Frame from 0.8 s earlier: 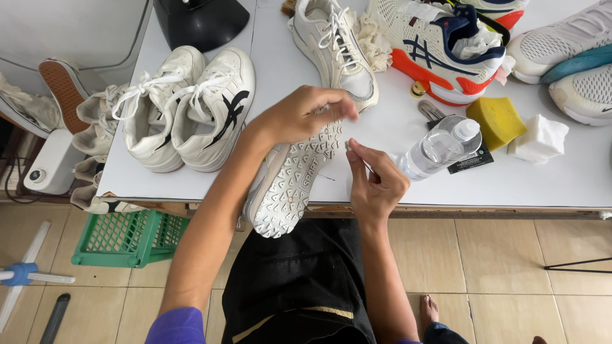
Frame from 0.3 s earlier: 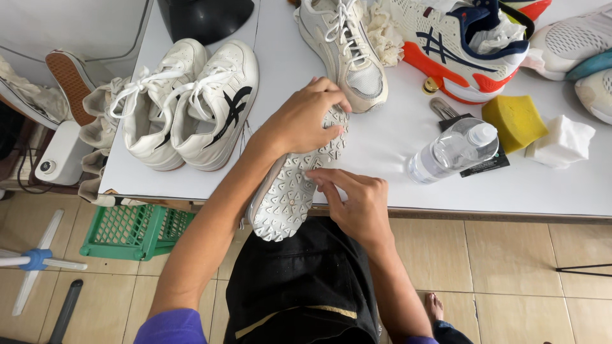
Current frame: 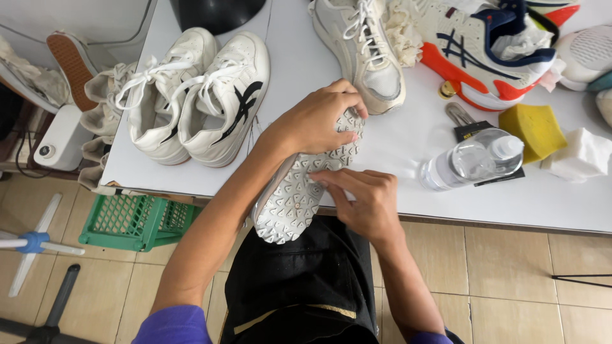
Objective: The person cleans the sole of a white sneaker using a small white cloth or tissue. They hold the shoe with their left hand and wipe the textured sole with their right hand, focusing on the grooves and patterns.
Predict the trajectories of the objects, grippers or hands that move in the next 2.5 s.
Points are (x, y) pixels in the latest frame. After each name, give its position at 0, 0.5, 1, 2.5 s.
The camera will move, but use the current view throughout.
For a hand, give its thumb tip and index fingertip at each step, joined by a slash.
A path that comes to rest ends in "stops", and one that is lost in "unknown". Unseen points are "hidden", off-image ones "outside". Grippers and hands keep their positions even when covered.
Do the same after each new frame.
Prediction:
right hand: (323, 178)/(312, 178) (320, 176)/(310, 176) (321, 175)/(309, 174) (319, 158)/(303, 156)

